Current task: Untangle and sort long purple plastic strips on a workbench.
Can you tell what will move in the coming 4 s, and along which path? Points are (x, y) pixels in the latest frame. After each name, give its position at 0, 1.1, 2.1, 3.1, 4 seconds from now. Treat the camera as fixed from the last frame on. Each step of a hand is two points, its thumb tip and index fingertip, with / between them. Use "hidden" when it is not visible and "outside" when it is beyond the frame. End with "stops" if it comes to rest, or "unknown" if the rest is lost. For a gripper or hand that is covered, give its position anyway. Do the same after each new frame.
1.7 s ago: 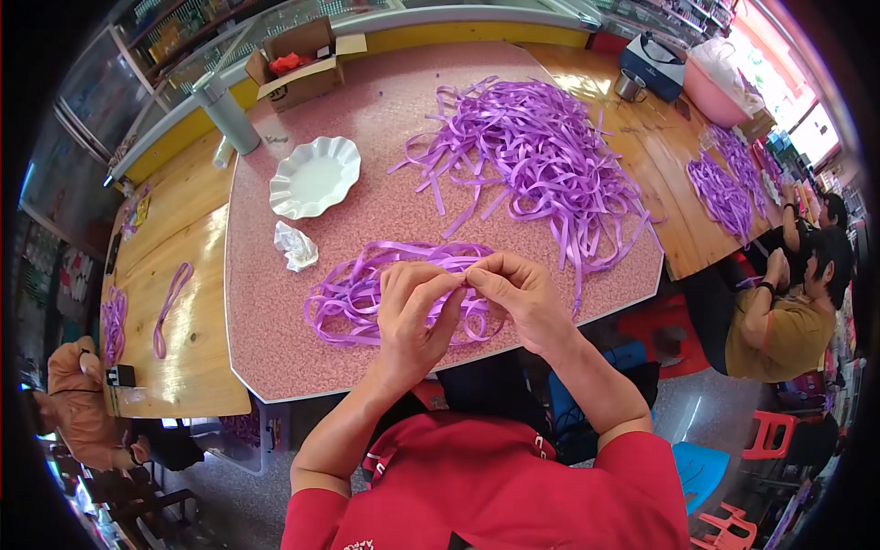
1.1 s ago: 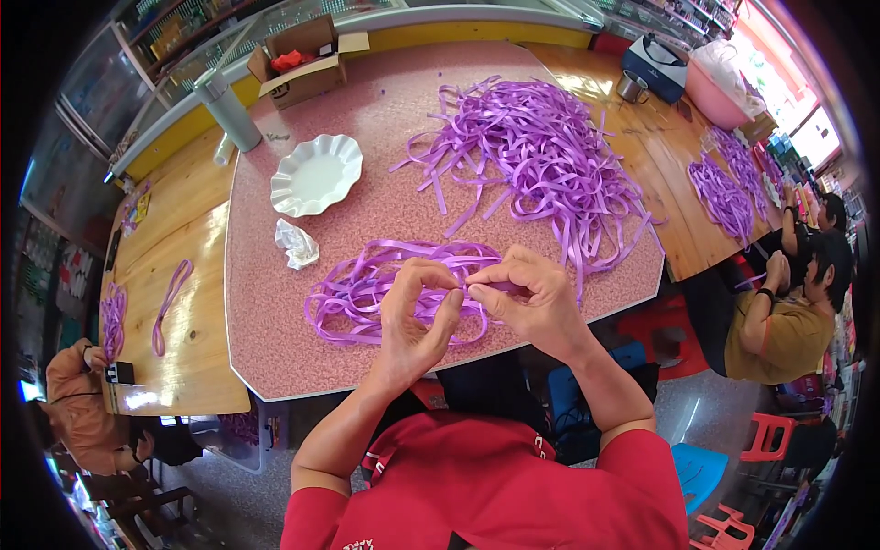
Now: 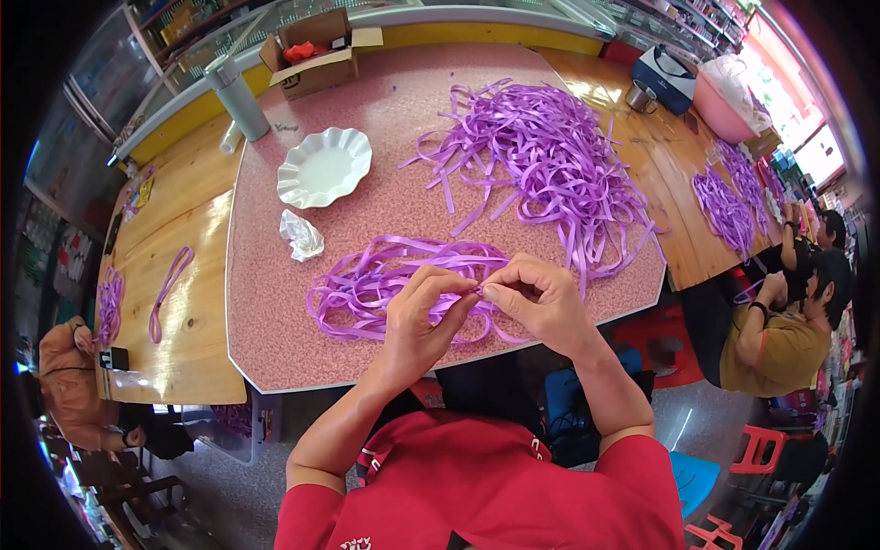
long purple strip: (480, 294) (477, 301) (459, 318) (452, 329) (431, 319)
left hand: (472, 298)/(469, 284) (472, 303)/(466, 297) (446, 348)/(442, 331) (437, 335)/(427, 351) (399, 310)/(409, 309)
right hand: (489, 292)/(487, 290) (487, 305)/(485, 290) (477, 322)/(478, 316) (475, 319)/(475, 320) (661, 209)/(659, 193)

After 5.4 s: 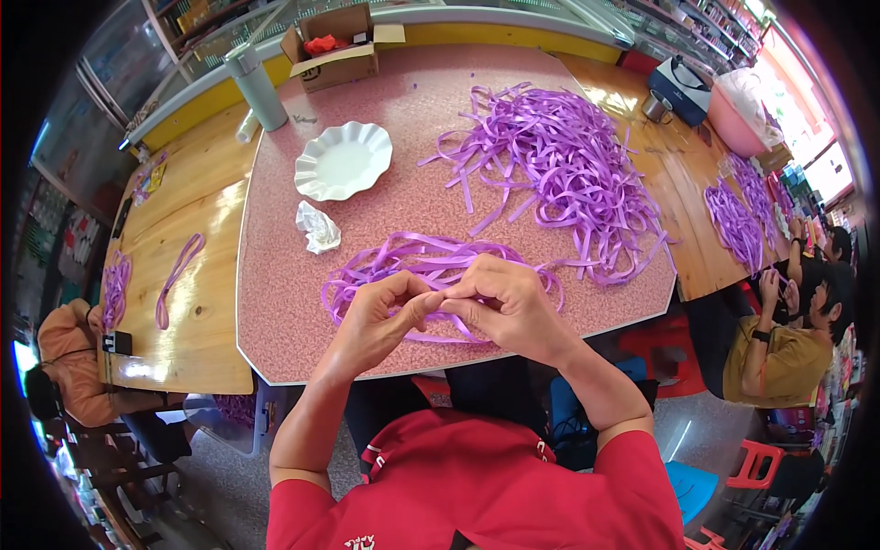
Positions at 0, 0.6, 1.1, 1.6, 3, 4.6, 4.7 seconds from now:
long purple strip: (543, 268) (545, 266) (476, 298) (535, 272) (534, 264) (537, 271) (537, 271)
left hand: (437, 296)/(432, 306) (450, 284)/(458, 322) (452, 301)/(450, 301) (447, 304)/(437, 300) (452, 295)/(451, 288) stops
right hand: (449, 309)/(444, 290) (471, 300)/(464, 289) (489, 297)/(478, 285) (472, 304)/(469, 302) (468, 300)/(468, 292) (477, 283)/(469, 285) (477, 284)/(468, 285)

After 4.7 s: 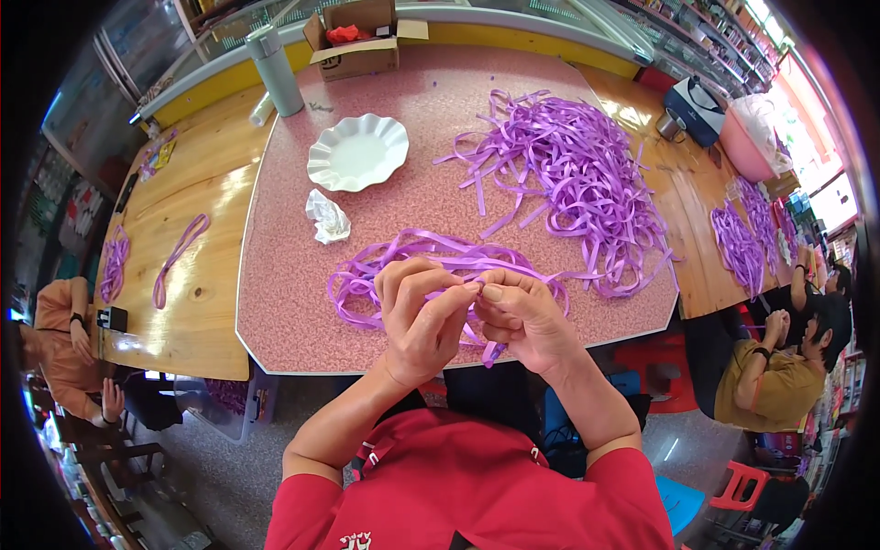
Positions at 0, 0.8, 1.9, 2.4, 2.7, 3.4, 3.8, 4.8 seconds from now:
long purple strip: (550, 278) (516, 294) (534, 286) (485, 344) (499, 305) (497, 309) (520, 299) (487, 294)
left hand: (464, 293)/(469, 285) (472, 298)/(466, 287) (439, 357)/(436, 348) (400, 345)/(393, 354) (380, 319)/(367, 323) (431, 335)/(432, 323) (432, 336)/(434, 320) (318, 292)/(324, 305)
right hand: (489, 286)/(480, 287) (491, 300)/(490, 286) (467, 349)/(472, 344) (486, 326)/(484, 314) (535, 313)/(528, 297) (514, 326)/(509, 314) (460, 339)/(452, 320) (559, 302)/(559, 288)

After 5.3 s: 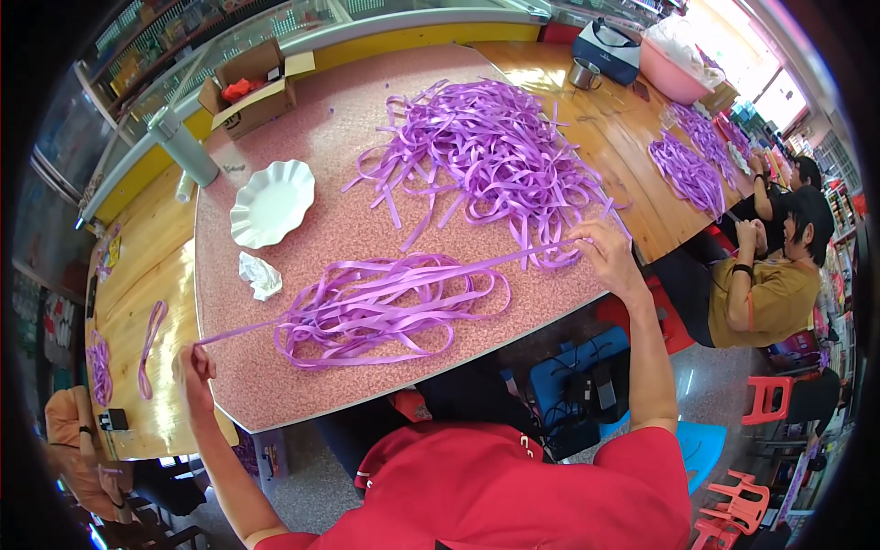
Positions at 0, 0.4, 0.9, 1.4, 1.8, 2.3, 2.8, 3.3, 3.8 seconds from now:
long purple strip: (406, 282) (408, 283) (391, 288) (384, 293) (398, 271) (442, 272) (417, 270) (436, 293) (388, 316)
left hand: (183, 339)/(194, 356) (289, 331)/(298, 328) (475, 309)/(494, 285) (478, 297)/(510, 268) (338, 275)/(354, 261) (288, 277)/(293, 267) (236, 281)/(239, 264) (237, 293)/(243, 275) (354, 327)/(352, 310)
right hand: (579, 246)/(577, 238) (558, 276)/(554, 262) (537, 304)/(520, 289) (523, 321)/(514, 302) (624, 279)/(614, 268) (642, 276)/(629, 264) (649, 272)/(639, 257) (669, 256)/(662, 244) (446, 314)/(427, 293)

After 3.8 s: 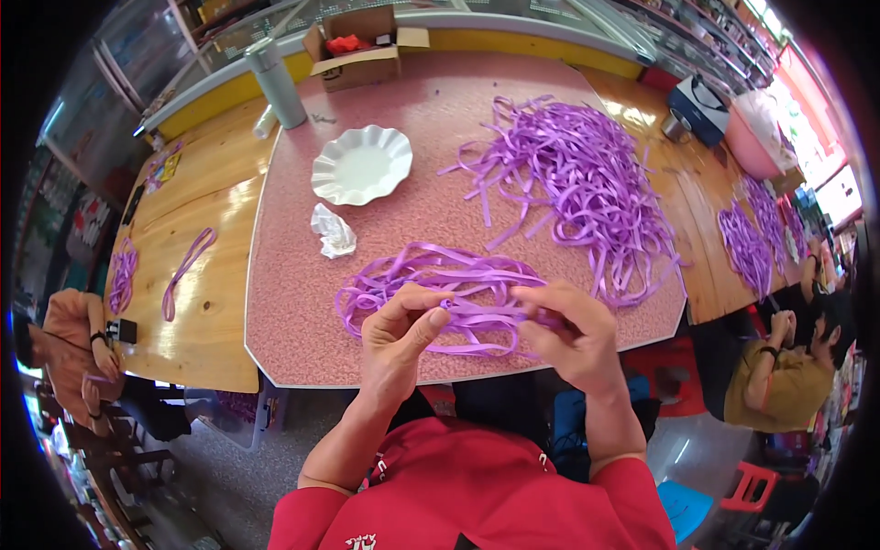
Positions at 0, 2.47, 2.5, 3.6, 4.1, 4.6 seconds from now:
long purple strip: (481, 311) (479, 316) (479, 316) (492, 329) (490, 328) (482, 319)
left hand: (444, 312)/(446, 294) (479, 320)/(476, 311) (479, 320)/(477, 311) (487, 337)/(487, 324) (486, 334)/(481, 323) (478, 330)/(476, 312)
right hand: (534, 324)/(526, 300) (492, 321)/(487, 306) (493, 324)/(488, 308) (502, 335)/(502, 325) (498, 333)/(499, 323) (487, 325)/(487, 314)

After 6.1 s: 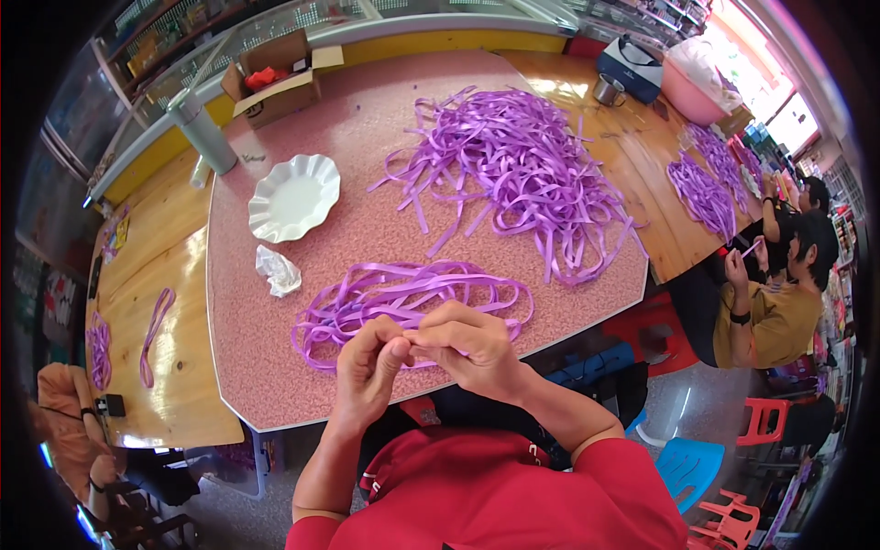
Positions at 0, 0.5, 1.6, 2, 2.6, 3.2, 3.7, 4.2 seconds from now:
long purple strip: hidden (588, 178) (456, 295) (449, 320) (467, 301) (412, 282) (415, 307) (418, 305)
left hand: (404, 339)/(405, 347) (294, 319)/(278, 302) (441, 316)/(441, 298) (419, 333)/(424, 334) (317, 224)/(291, 210) (376, 264)/(401, 285) (406, 298)/(415, 314) (403, 332)/(394, 328)
right hand: (419, 348)/(412, 338) (568, 174)/(577, 165) (474, 295)/(466, 289) (464, 306)/(443, 267) (409, 273)/(406, 268) (420, 293)/(412, 282) (429, 309)/(419, 299) (435, 291)/(428, 282)

